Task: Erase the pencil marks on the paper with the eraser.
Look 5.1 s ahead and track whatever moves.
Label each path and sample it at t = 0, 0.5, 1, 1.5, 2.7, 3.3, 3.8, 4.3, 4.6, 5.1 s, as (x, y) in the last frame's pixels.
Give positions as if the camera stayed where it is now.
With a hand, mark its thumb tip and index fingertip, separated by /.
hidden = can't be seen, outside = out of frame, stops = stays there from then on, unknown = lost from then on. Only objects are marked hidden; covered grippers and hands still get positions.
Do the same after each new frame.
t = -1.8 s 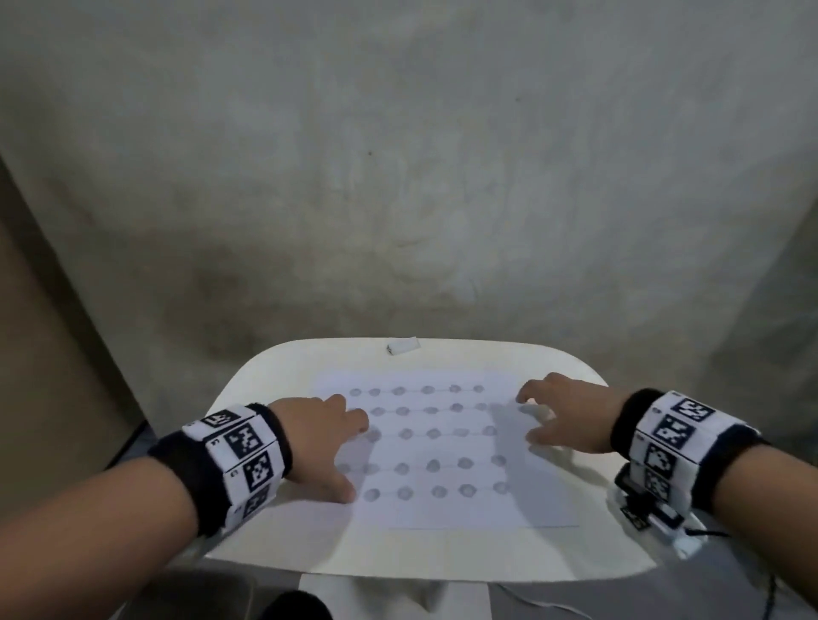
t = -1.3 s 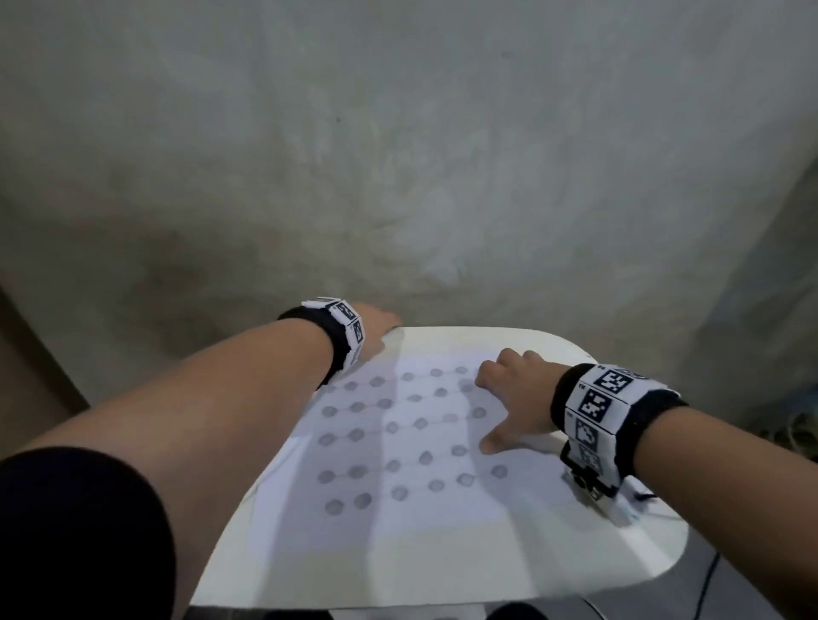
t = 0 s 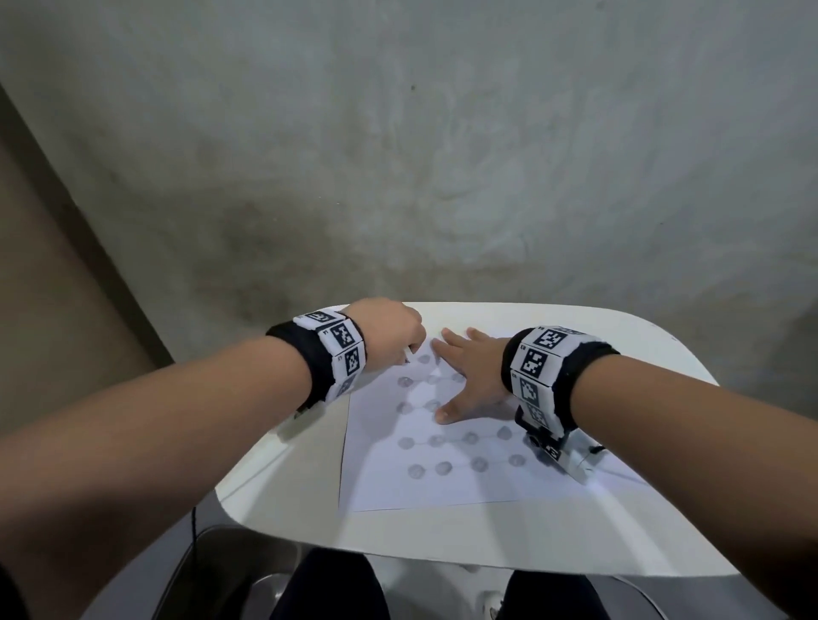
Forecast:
small white eraser: (409, 354) (400, 357) (416, 351) (390, 352) (424, 350) (421, 355) (434, 354) (413, 362) (403, 375) (417, 366)
left hand: (409, 353)/(414, 345) (399, 354)/(406, 352) (414, 350)/(420, 345) (388, 348)/(396, 347) (418, 348)/(428, 342) (414, 356)/(422, 352) (425, 352)/(435, 350) (408, 361)/(416, 359) (397, 375)/(406, 374) (406, 369)/(418, 363)
right hand: (433, 419)/(436, 337) (435, 418)/(438, 336) (436, 418)/(436, 339) (435, 418)/(437, 336) (448, 411)/(454, 338) (451, 412)/(452, 347) (449, 414)/(444, 339) (451, 410)/(454, 327) (448, 408)/(457, 334) (448, 407)/(463, 342)

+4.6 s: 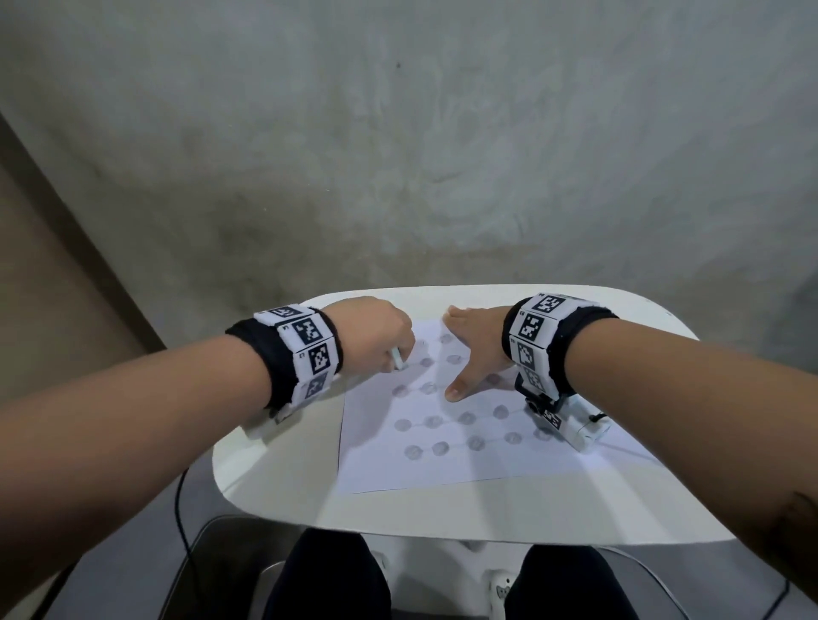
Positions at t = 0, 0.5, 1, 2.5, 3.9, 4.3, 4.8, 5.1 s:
small white eraser: (397, 358) (411, 348) (416, 344) (408, 361) (420, 368) (419, 384) stops
left hand: (392, 359)/(402, 359) (401, 353)/(414, 347) (414, 343)/(423, 340) (403, 363)/(413, 362) (415, 372)/(426, 371) (410, 386)/(422, 389) (419, 386)/(432, 384) (412, 389)/(427, 389)

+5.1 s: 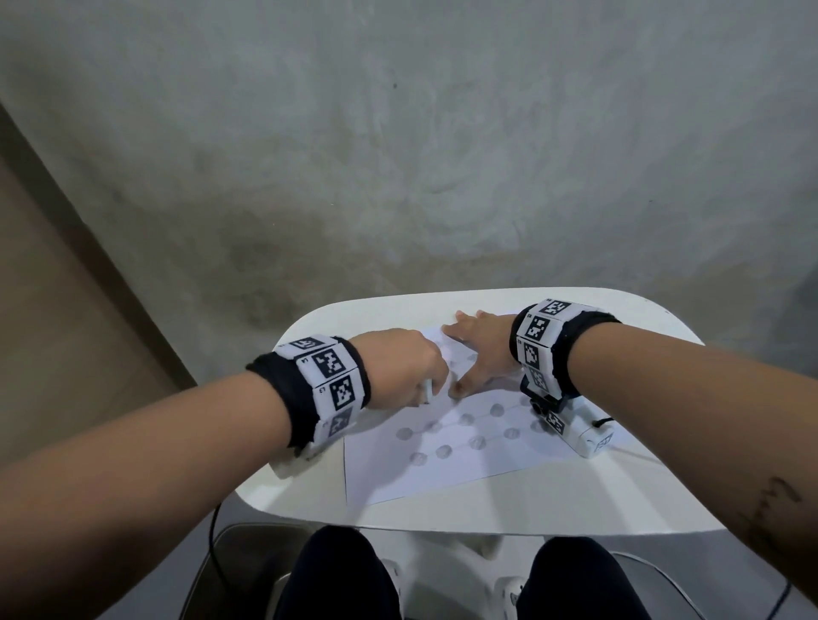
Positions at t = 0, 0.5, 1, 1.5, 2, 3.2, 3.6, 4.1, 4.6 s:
small white eraser: (427, 391) (426, 375) (406, 389) (397, 391) (401, 383) (399, 387) (395, 408) (399, 412) (424, 401)
left hand: (417, 391)/(431, 391) (416, 377)/(431, 375) (397, 393)/(408, 392) (390, 393)/(403, 393) (397, 389)/(404, 385) (395, 389)/(406, 387) (392, 408)/(405, 408) (397, 414)/(405, 414) (419, 404)/(430, 403)

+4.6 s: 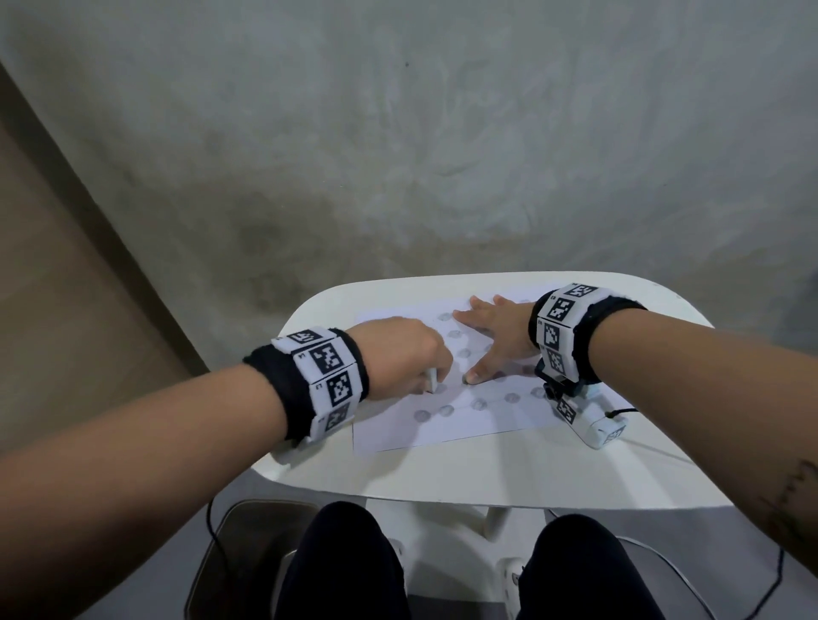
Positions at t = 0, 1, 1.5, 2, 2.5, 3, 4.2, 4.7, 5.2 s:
small white eraser: (432, 380) (447, 372) (440, 384) (447, 374) (412, 388) (421, 394) (431, 401) (417, 409) (450, 393)
left hand: (427, 382)/(438, 382) (442, 375)/(455, 377) (434, 385)/(446, 387) (444, 377)/(456, 375) (408, 389)/(419, 389) (420, 399)/(428, 394) (427, 404)/(436, 402) (410, 407)/(423, 410) (444, 391)/(464, 391)

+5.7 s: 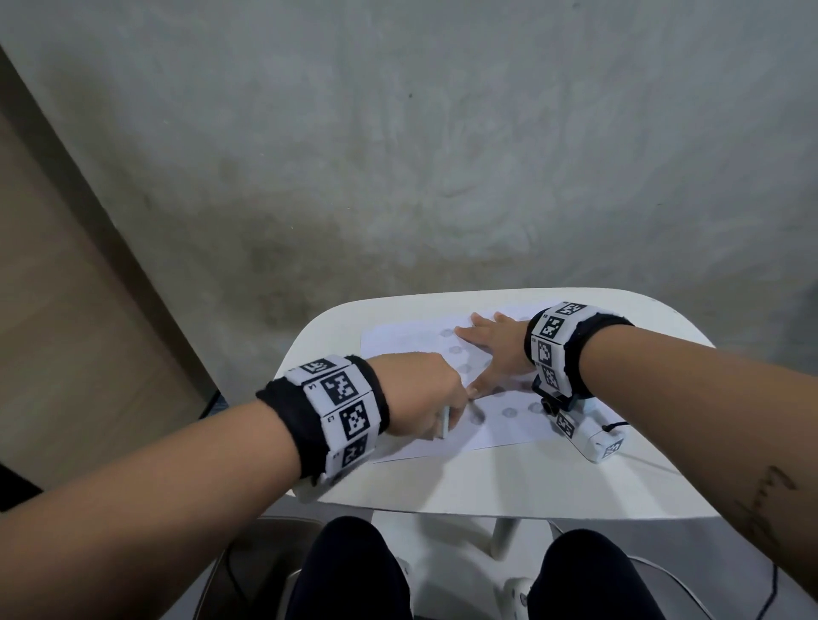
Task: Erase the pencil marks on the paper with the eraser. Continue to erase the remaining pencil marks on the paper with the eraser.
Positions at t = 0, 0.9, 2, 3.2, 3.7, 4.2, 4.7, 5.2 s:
small white eraser: (444, 422) (442, 417) (450, 415) (436, 415) (427, 426) (424, 407) (463, 282) hidden
left hand: (439, 420)/(452, 420) (433, 413)/(448, 417) (443, 413)/(453, 412) (432, 415)/(441, 411) (422, 428)/(434, 428) (422, 406)/(435, 404) (448, 270)/(446, 279) (436, 390)/(434, 312)
right hand: (465, 394)/(460, 325) (463, 395)/(459, 325) (466, 394)/(459, 325) (459, 395)/(458, 325) (459, 396)/(457, 325) (453, 396)/(457, 327) (449, 282)/(455, 292) (443, 322)/(448, 319)

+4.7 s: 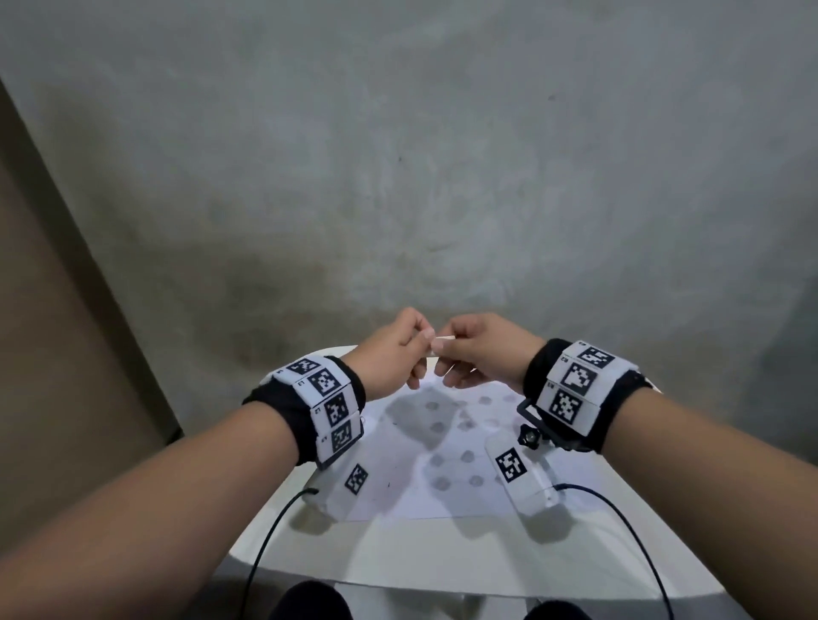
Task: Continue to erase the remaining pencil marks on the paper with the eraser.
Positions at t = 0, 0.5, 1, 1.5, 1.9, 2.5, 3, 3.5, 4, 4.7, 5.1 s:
left hand: (429, 327)/(426, 337) (411, 447)/(413, 363) (408, 448)/(412, 366) (409, 450)/(411, 365) (408, 448)/(411, 363) (409, 449)/(417, 365) (408, 448)/(414, 365) stops
right hand: (429, 341)/(434, 350) (422, 375)/(427, 371) (421, 374)/(430, 376) (425, 376)/(435, 377) (432, 372)/(442, 371) (424, 394)/(425, 391) (424, 399)/(426, 392) (431, 404)/(439, 398) (416, 416)/(415, 406) (439, 423)/(437, 414) (444, 417)/(444, 410)

